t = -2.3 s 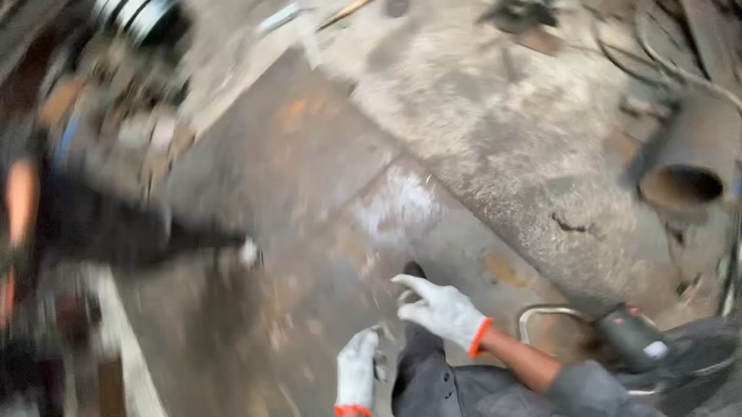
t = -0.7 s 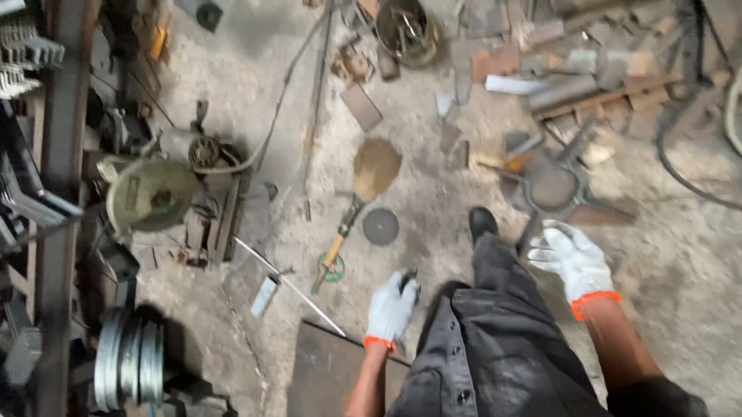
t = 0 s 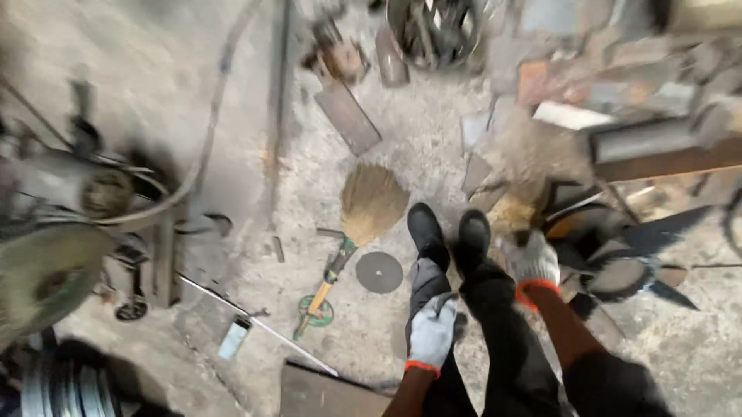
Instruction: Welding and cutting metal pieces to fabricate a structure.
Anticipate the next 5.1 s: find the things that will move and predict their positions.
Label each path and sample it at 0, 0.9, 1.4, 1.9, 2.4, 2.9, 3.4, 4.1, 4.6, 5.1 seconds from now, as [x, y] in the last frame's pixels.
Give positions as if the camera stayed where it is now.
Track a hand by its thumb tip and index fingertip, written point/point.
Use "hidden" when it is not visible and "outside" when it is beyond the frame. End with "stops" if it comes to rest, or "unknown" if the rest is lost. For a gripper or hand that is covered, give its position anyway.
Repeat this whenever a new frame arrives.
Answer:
triangular dark steel plate: [475, 174] [478, 142] [469, 128] [447, 188] [366, 302] outside outside outside outside outside
left hand: [453, 300]/[458, 298] [454, 237]/[461, 240] [456, 243]/[462, 246] [422, 230]/[397, 212] [336, 366]/[340, 357] outside outside outside outside outside
right hand: [499, 243]/[528, 238] [469, 163]/[494, 141] [456, 159]/[475, 132] [466, 189]/[462, 189] [383, 334]/[370, 313] outside outside outside outside outside

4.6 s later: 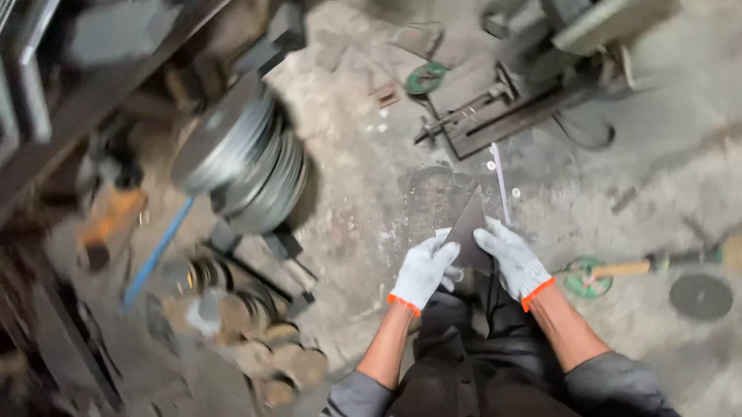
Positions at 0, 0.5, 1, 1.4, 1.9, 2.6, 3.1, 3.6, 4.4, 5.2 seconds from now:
triangular dark steel plate: [470, 232] [519, 131] [549, 136] [563, 110] [552, 88] [548, 85] [553, 81] [552, 76] [551, 78] [542, 83]
left hand: [454, 247]/[459, 237] [516, 113]/[513, 124] [518, 38]/[512, 44] outside outside outside outside outside outside outside
right hand: [478, 231]/[473, 213] [534, 125]/[531, 123] [565, 154]/[557, 144] [560, 113]/[565, 113] [559, 86]/[565, 89] [555, 81]/[555, 85] [559, 77]/[562, 80] [561, 71]/[563, 70] [562, 70]/[565, 73] [551, 74]/[554, 77]

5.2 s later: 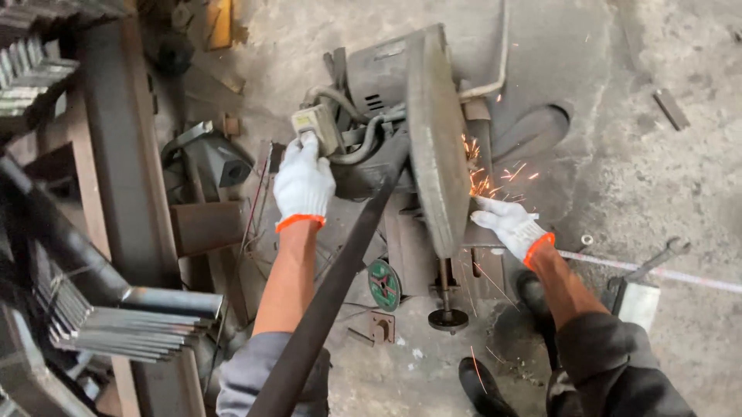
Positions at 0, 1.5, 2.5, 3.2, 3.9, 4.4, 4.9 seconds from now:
triangular dark steel plate: [480, 225] [482, 216] [488, 206] [490, 207] stops
right hand: [476, 216]/[476, 200] [480, 211]/[477, 195] [483, 204]/[487, 203] [483, 209]/[487, 209] [488, 211]/[497, 216] [484, 213]/[493, 224] [482, 210]/[487, 212]

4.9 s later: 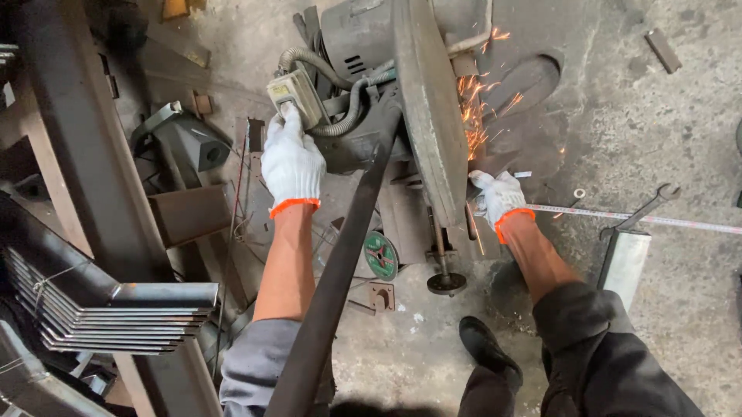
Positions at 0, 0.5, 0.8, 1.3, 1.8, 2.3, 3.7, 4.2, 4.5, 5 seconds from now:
triangular dark steel plate: [483, 174] [484, 172] [485, 165] [485, 160] [490, 175] [658, 273] hidden hidden hidden hidden
left hand: [303, 138]/[290, 101] [304, 138]/[288, 100] [304, 135]/[290, 100] [309, 135]/[291, 102] [322, 150]/[289, 103] [399, 247]/[385, 234] unknown
right hand: [474, 173]/[478, 174] [473, 174]/[475, 172] [474, 166]/[477, 167] [474, 162]/[474, 160] [483, 175]/[485, 180] [684, 267]/[637, 281] unknown

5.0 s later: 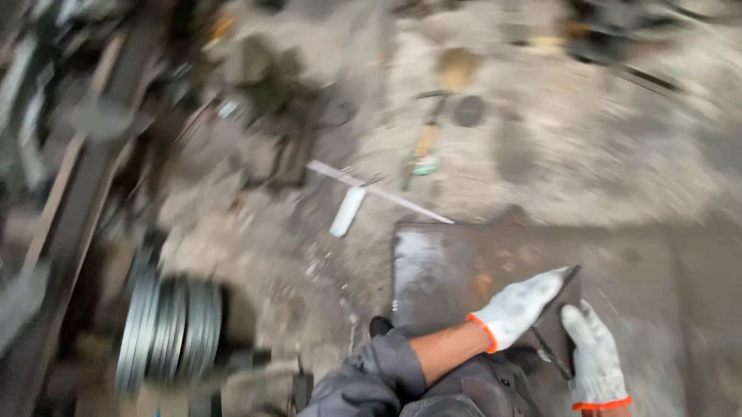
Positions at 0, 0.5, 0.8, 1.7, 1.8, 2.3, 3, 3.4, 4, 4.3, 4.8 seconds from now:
triangular dark steel plate: [558, 321] [289, 249] [248, 195] [269, 105] [274, 96] [277, 102] stops
left hand: [556, 284]/[563, 272] [266, 248]/[272, 236] [220, 185]/[228, 182] [215, 53]/[210, 37] [218, 49]/[213, 33] [223, 49]/[220, 41] stops
right hand: [567, 309]/[561, 294] [297, 249]/[311, 229] [254, 191]/[267, 185] [271, 99]/[278, 99] [273, 93]/[282, 93] [275, 97]/[282, 99] stops

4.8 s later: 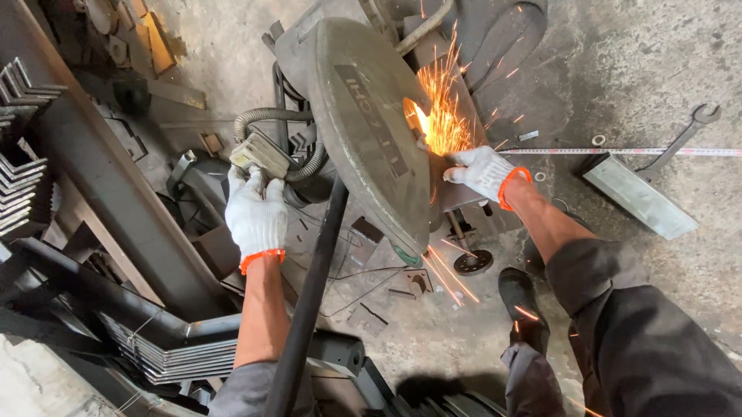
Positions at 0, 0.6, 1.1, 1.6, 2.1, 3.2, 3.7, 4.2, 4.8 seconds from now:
triangular dark steel plate: [456, 183] [453, 185] [452, 184] [455, 187] [492, 258] hidden hidden hidden hidden
left hand: [277, 179]/[258, 165] [278, 179]/[257, 162] [280, 181]/[260, 162] [279, 181]/[257, 163] [298, 197]/[246, 174] unknown
right hand: [448, 178]/[447, 160] [448, 179]/[447, 160] [449, 177]/[450, 163] [449, 180]/[449, 165] [498, 254]/[491, 233] unknown

